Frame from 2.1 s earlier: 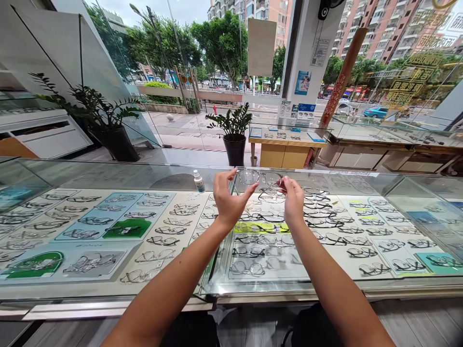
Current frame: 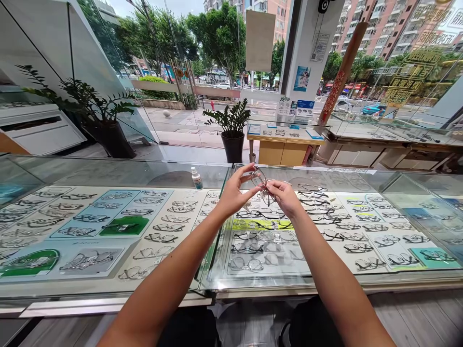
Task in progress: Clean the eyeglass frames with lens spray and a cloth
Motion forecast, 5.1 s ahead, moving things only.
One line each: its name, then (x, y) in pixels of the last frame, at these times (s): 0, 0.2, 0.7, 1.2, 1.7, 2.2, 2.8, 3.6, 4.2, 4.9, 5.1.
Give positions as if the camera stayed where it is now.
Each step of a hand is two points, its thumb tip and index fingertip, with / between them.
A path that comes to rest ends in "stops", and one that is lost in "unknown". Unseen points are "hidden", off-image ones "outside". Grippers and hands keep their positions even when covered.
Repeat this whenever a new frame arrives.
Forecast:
thin metal eyeglass frames: (263, 184) (265, 183) (263, 187) (281, 189) (285, 189) (265, 185) stops
thin round metal eyeglass frames: hidden hidden hidden hidden hidden (270, 187) (266, 183) (245, 187) (258, 192) (243, 184) (235, 180)
left hand: (262, 189)/(256, 164) (256, 182)/(250, 175) (261, 184)/(260, 186) (269, 194)/(270, 195) (274, 201)/(274, 203) (274, 194)/(273, 194) (268, 180)/(267, 182) (244, 183)/(243, 185) (259, 196)/(256, 200) (243, 182)/(241, 185) (236, 177)/(235, 180)
right hand: (267, 184)/(264, 187) (268, 181)/(265, 184) (264, 186)/(260, 191) (305, 168)/(308, 190) (298, 169)/(303, 190) (302, 172)/(300, 191) (303, 173)/(299, 192) (271, 183)/(277, 194) (262, 188)/(264, 189) (271, 184)/(268, 184) (270, 187)/(265, 187)

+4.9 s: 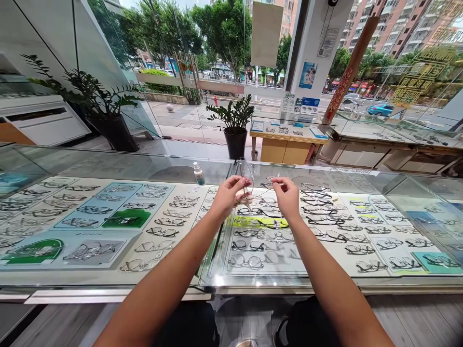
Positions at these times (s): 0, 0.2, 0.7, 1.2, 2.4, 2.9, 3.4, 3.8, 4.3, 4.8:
thin round metal eyeglass frames: (246, 181) (237, 177) (247, 181) (253, 184) (259, 186) (264, 185) (266, 185) (271, 181) (267, 182) (256, 191)
small lens spray bottle: (199, 174) (199, 174) (199, 174) (199, 174) (199, 174) (198, 175) (199, 175) (212, 179) (236, 185) (243, 190)
left hand: (246, 179)/(244, 183) (239, 174)/(237, 177) (250, 182)/(248, 183) (256, 187)/(254, 189) (257, 189)/(259, 191) (205, 174)/(188, 166) (207, 179)/(202, 174) unknown
right hand: (274, 182)/(271, 182) (273, 185)/(268, 186) (257, 195)/(251, 183) (271, 184)/(274, 169) (257, 188)/(254, 194) (260, 187)/(256, 189) (260, 187)/(257, 188) (269, 183)/(262, 188) (265, 185)/(258, 188) (254, 192)/(250, 200)

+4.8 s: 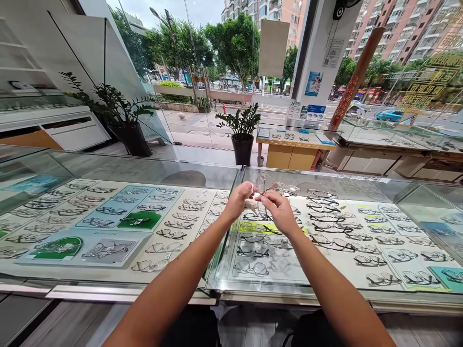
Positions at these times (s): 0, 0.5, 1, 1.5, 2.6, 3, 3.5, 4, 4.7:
thin round metal eyeglass frames: (263, 196) (266, 193) (271, 190) (275, 189) (276, 187) (276, 187) (273, 189) stops
small lens spray bottle: (250, 195) (247, 194) (243, 190) (208, 181) stops
beige cleaning cloth: (251, 205) (251, 205) (251, 205) (251, 205) (243, 205) (239, 202) (241, 205) (235, 208) (234, 210)
left hand: (251, 184)/(254, 194) (256, 189)/(254, 197) (250, 185)/(250, 193) (216, 183)/(214, 181) (229, 209)/(228, 203) (236, 191)/(237, 188) (238, 212)/(233, 206) (245, 201)/(243, 203) (242, 207)/(236, 207)
right hand: (261, 197)/(257, 204) (267, 192)/(260, 197) (272, 189)/(265, 191) stops

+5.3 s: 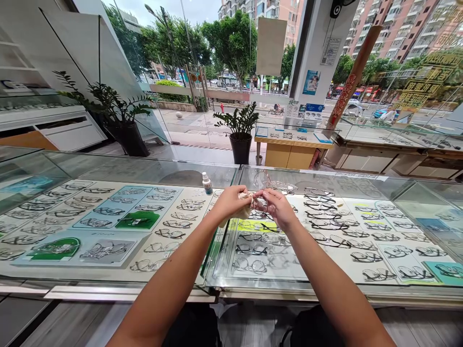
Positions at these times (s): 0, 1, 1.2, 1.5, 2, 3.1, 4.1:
thin round metal eyeglass frames: (262, 191) (283, 183) (284, 183) (279, 184) (278, 183) (270, 187) (255, 194)
left hand: (252, 199)/(244, 200) (243, 202)/(234, 205) (238, 203)/(231, 207) (234, 196)/(230, 204) (233, 208)/(228, 212) (245, 189)/(237, 181) (250, 186)/(244, 189)
right hand: (264, 192)/(257, 195) (283, 181)/(277, 182) (284, 181)/(279, 181) (280, 182)/(274, 184) (280, 182)/(274, 183) (271, 187)/(264, 190) (256, 200)/(250, 209)

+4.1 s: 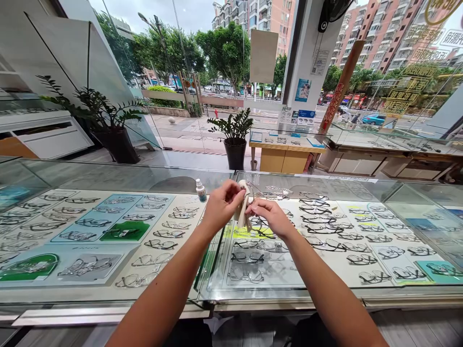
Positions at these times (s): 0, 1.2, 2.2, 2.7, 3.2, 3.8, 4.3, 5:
thin round metal eyeglass frames: (250, 200) (249, 197) (247, 202) (247, 203) (248, 202) (259, 192) (265, 193) (265, 190)
beige cleaning cloth: (242, 205) (256, 191) (252, 196) (254, 197) (256, 197) (250, 192) (260, 207) (261, 210)
left hand: (246, 192)/(239, 196) (252, 196)/(253, 190) (254, 197)/(249, 194) (253, 198)/(250, 196) (252, 195)/(249, 196) (243, 184)/(249, 188) (259, 201)/(263, 211) (261, 201)/(264, 197)
right hand: (251, 207)/(246, 215) (250, 205)/(244, 213) (249, 209)/(245, 211) (250, 209)/(246, 213) (249, 209)/(247, 215) (270, 190)/(264, 194) (266, 192)/(260, 196) (263, 193)/(256, 194)

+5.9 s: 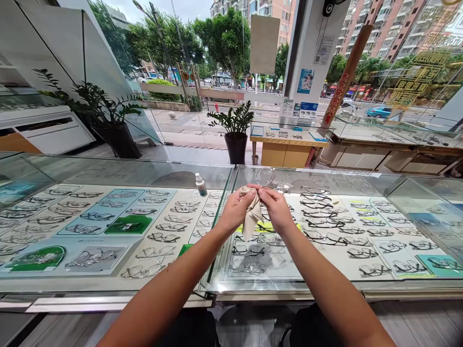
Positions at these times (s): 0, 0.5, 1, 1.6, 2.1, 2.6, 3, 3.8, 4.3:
thin round metal eyeglass frames: (262, 185) (263, 185) (263, 184) (273, 180) (256, 186) (252, 188) (251, 187) (251, 181) (253, 184)
beige cleaning cloth: (251, 212) (253, 211) (259, 208) (233, 197) (232, 190) (238, 195) (238, 195) (227, 189) (231, 188)
left hand: (258, 191)/(260, 191) (256, 191)/(261, 191) (260, 196)/(263, 190) (228, 175)/(235, 180) (254, 197)/(238, 169) (257, 199)/(247, 177) (257, 198)/(247, 177) (246, 186)/(230, 169) (250, 188)/(235, 167)
right hand: (259, 191)/(251, 190) (260, 191)/(253, 188) (260, 190)/(254, 188) (277, 180)/(273, 180) (264, 191)/(261, 198) (264, 193)/(261, 201) (264, 192)/(261, 199) (274, 182)/(269, 183) (274, 184)/(267, 184)

